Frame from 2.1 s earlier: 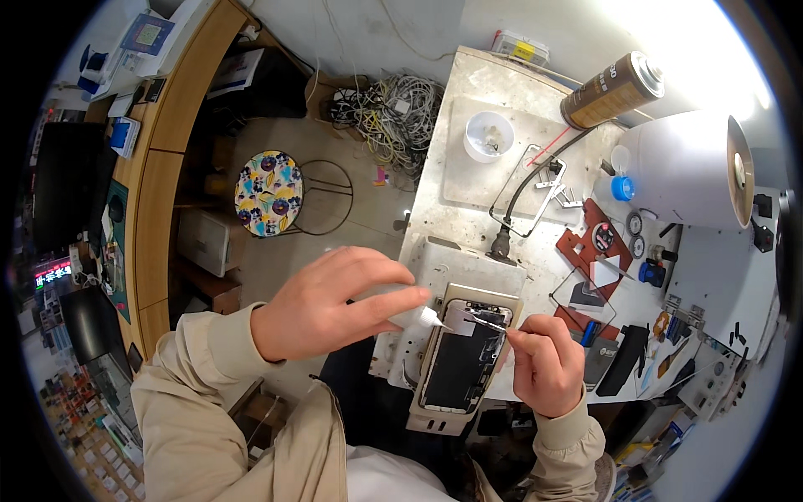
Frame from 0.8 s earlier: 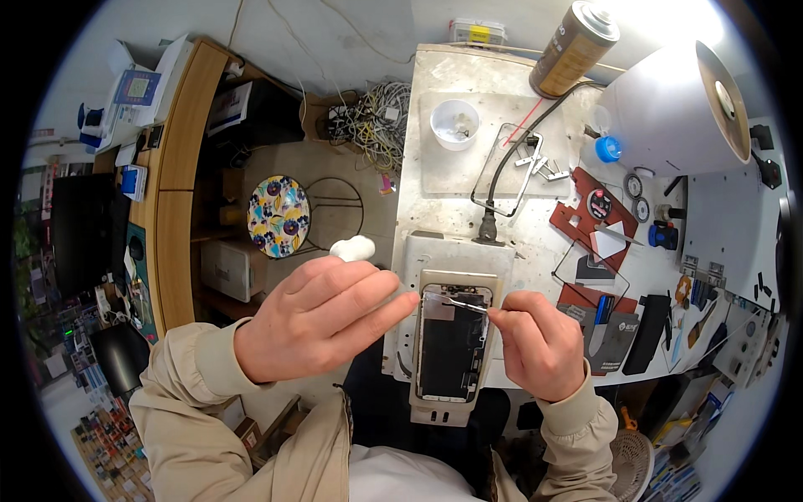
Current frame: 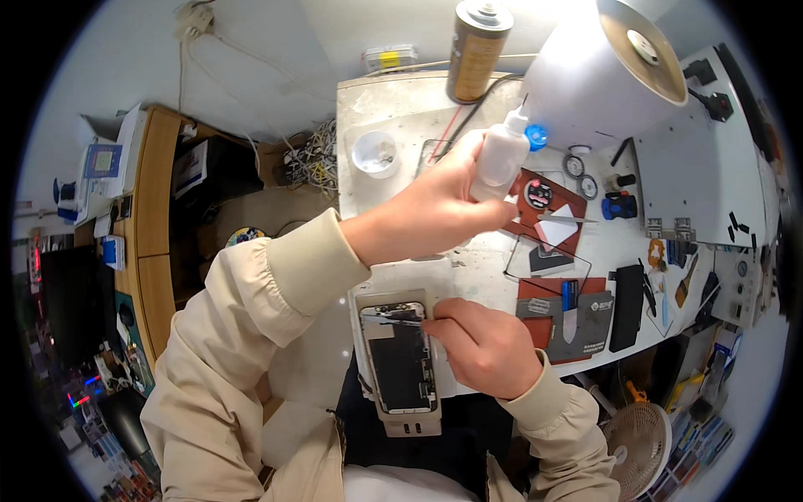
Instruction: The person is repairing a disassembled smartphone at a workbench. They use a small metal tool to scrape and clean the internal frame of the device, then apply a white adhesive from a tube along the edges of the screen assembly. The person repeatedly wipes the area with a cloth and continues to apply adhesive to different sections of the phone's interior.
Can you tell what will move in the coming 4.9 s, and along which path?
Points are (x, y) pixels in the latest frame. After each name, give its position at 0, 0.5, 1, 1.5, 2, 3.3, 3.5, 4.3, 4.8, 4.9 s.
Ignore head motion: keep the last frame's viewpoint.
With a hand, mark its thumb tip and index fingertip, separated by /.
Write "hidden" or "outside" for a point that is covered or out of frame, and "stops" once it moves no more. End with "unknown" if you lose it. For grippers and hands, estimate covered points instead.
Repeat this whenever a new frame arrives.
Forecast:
translucent needle-tip squeeze bottle: (499, 159) (563, 166) (311, 262) (363, 242) (352, 244) stops
thin metal pry tool: (406, 323) (403, 323) (428, 321) (452, 323) (468, 326) (487, 326) (487, 327) (477, 328) (425, 330) (425, 329)
left hand: (508, 203)/(514, 148) (559, 210)/(564, 153) (327, 281)/(319, 241) (370, 254)/(365, 222) (377, 320)/(379, 309) (381, 323)/(380, 314) (382, 323)/(381, 314) (383, 325)/(380, 314) (391, 357)/(398, 330) (399, 367)/(409, 335)
right hand: (445, 335)/(433, 327) (437, 338)/(425, 328) (457, 330)/(448, 325) (474, 328)/(463, 327) (481, 327)/(477, 328) (492, 325)/(487, 329) (491, 326)/(488, 328) (488, 327)/(482, 329) (453, 336)/(442, 327) (451, 335)/(440, 326)

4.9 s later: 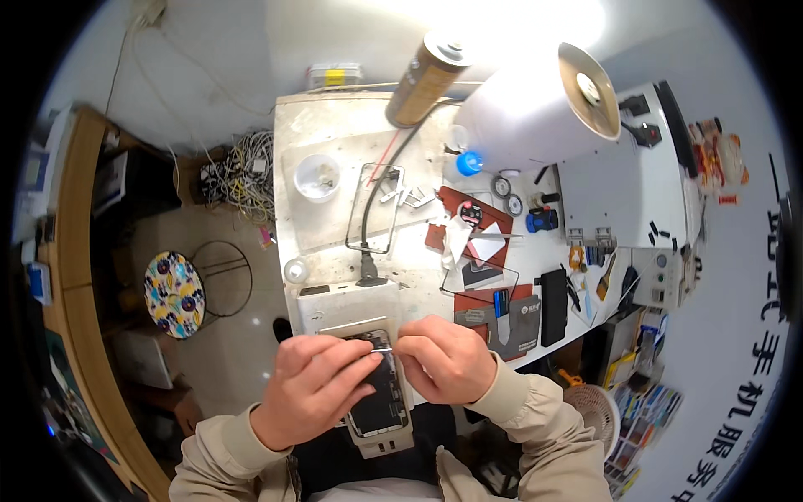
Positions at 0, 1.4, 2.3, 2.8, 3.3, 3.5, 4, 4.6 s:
thin metal pry tool: (385, 350) (398, 344) (413, 339) (410, 348) (395, 337) (400, 341) (399, 322) (397, 289)
blue-handled metal spatula: (502, 316) (498, 313) (541, 329) (395, 346) (416, 309) (448, 292) (548, 312) (376, 355)
left hand: (366, 390)/(375, 359) (406, 402)/(385, 351) (426, 406)/(404, 354) (436, 402)/(407, 350) (422, 375)/(413, 366) (430, 387)/(424, 375) (414, 255)/(413, 251) (384, 238)/(396, 224)
right hand: (409, 353)/(401, 346) (491, 324)/(508, 318) (550, 323)/(535, 297) (431, 331)/(410, 313) (449, 302)/(437, 281) (479, 285)/(468, 271) (550, 314)/(544, 292) (398, 365)/(382, 340)

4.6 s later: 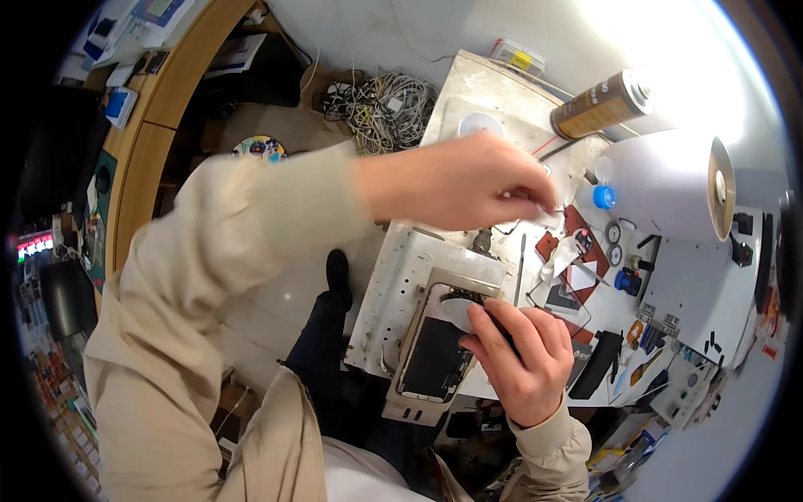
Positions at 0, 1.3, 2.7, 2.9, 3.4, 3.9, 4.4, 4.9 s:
blue-handled metal spatula: (477, 319) (460, 316) (469, 314) (468, 314) (463, 318) stops
left hand: (534, 216)/(548, 209) (437, 313)/(433, 305) stops
right hand: (473, 341)/(479, 309) (477, 316)/(483, 323) (478, 325)/(485, 317) (478, 323)/(484, 317) (477, 320)/(482, 323) stops

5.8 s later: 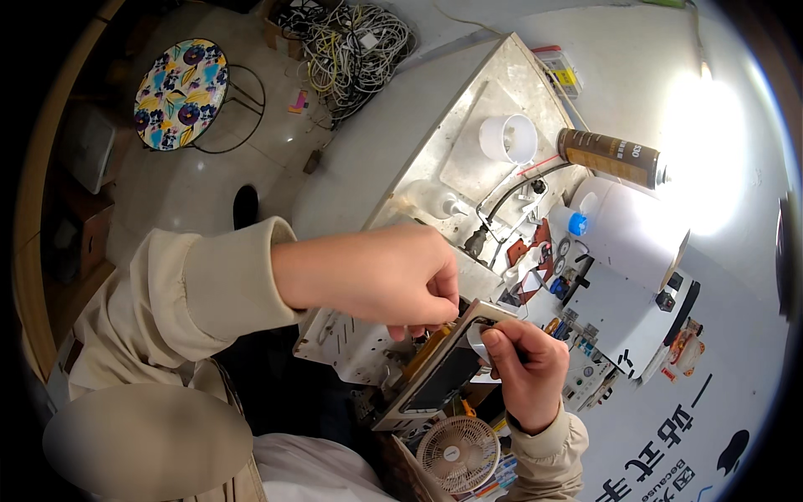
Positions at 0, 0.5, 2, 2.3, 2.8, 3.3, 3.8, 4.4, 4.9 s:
thin metal pry tool: hidden hidden (478, 275) (478, 275) (500, 316) (524, 366) (500, 328) (493, 305) (493, 305)
left hand: (450, 320)/(436, 321) (403, 320)/(416, 324) (211, 314)/(213, 298) (224, 334)/(216, 300) (252, 280)/(242, 257) (236, 266)/(240, 248) (276, 204)/(278, 177) (406, 171)/(427, 129) (415, 191)/(448, 156)
right hand: (485, 334)/(485, 338) (487, 335)/(485, 339) (476, 341)/(488, 333) (502, 346)/(510, 335) (473, 263)/(477, 266) (524, 376)/(534, 370) (515, 345)/(511, 343) (513, 321)/(505, 316) (513, 322)/(505, 316)

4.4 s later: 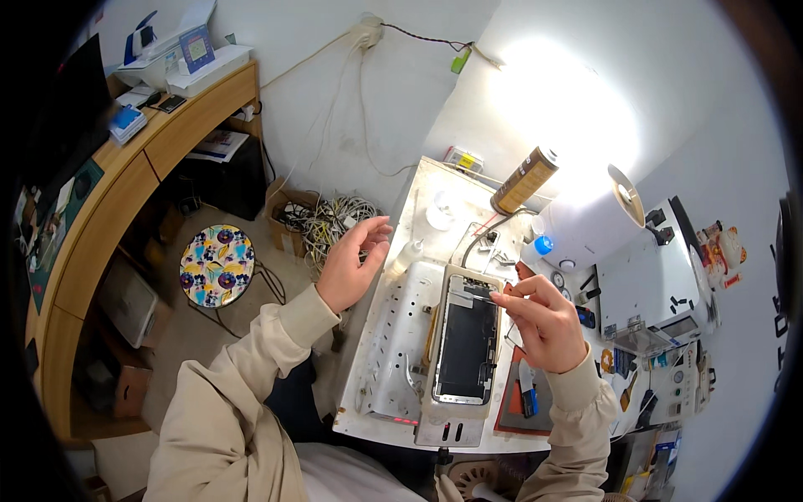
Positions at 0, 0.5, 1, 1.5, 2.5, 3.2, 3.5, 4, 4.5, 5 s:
translucent needle-tip squeeze bottle: (408, 256) (408, 255) (408, 251) (398, 265) (422, 268) (421, 250) (424, 251) (423, 240) (413, 252) (419, 271)
thin metal pry tool: (483, 297) (486, 301) (490, 314) (496, 316) stops
left hand: (385, 249)/(387, 220) (402, 274)/(412, 240) (408, 272)/(415, 239) (390, 295)/(410, 253) (405, 295)/(445, 261) (413, 275)/(453, 262) (414, 276)/(455, 263) (413, 270)/(452, 246) (404, 285)/(443, 246) (406, 297)/(448, 265)
right hand: (516, 311)/(495, 296) (521, 318)/(496, 298) (521, 327)/(502, 310) (509, 324)/(510, 317) (509, 326)/(510, 320) (509, 325)/(509, 320) (508, 325)/(508, 320) (509, 325)/(509, 319) (513, 329)/(514, 323) (516, 327)/(511, 323)

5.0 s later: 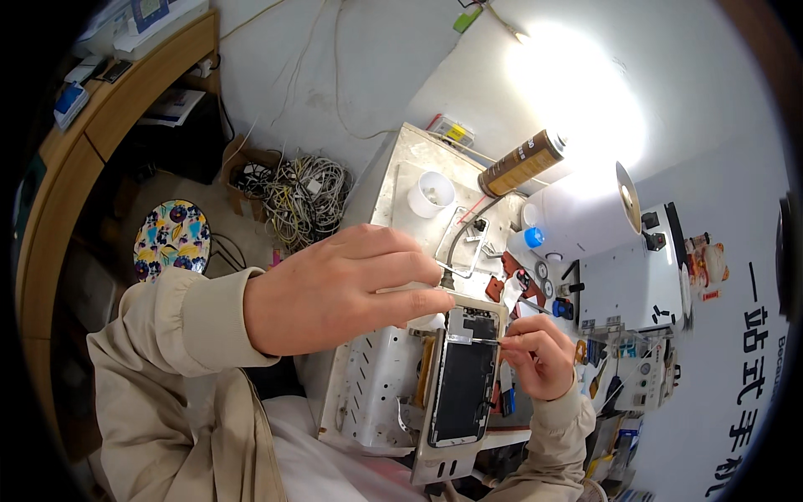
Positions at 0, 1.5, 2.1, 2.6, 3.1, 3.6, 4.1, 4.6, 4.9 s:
translucent needle-tip squeeze bottle: (415, 316) (415, 324) (418, 329) (417, 329) (416, 330) (415, 330) (418, 333) stops
thin metal pry tool: (487, 341) (482, 349) (481, 353) (477, 353) (477, 352) (477, 352) (475, 356) stops
left hand: (392, 328)/(448, 300) (397, 332)/(445, 321) (397, 335)/(444, 327) (388, 339)/(443, 327) (385, 340)/(442, 325) (385, 342)/(443, 326) (385, 345)/(442, 329) (384, 348)/(444, 332) (387, 348)/(444, 336)
right hand: (508, 344)/(504, 342) (505, 352)/(503, 349) (504, 354)/(502, 353) (500, 358)/(503, 354) stops

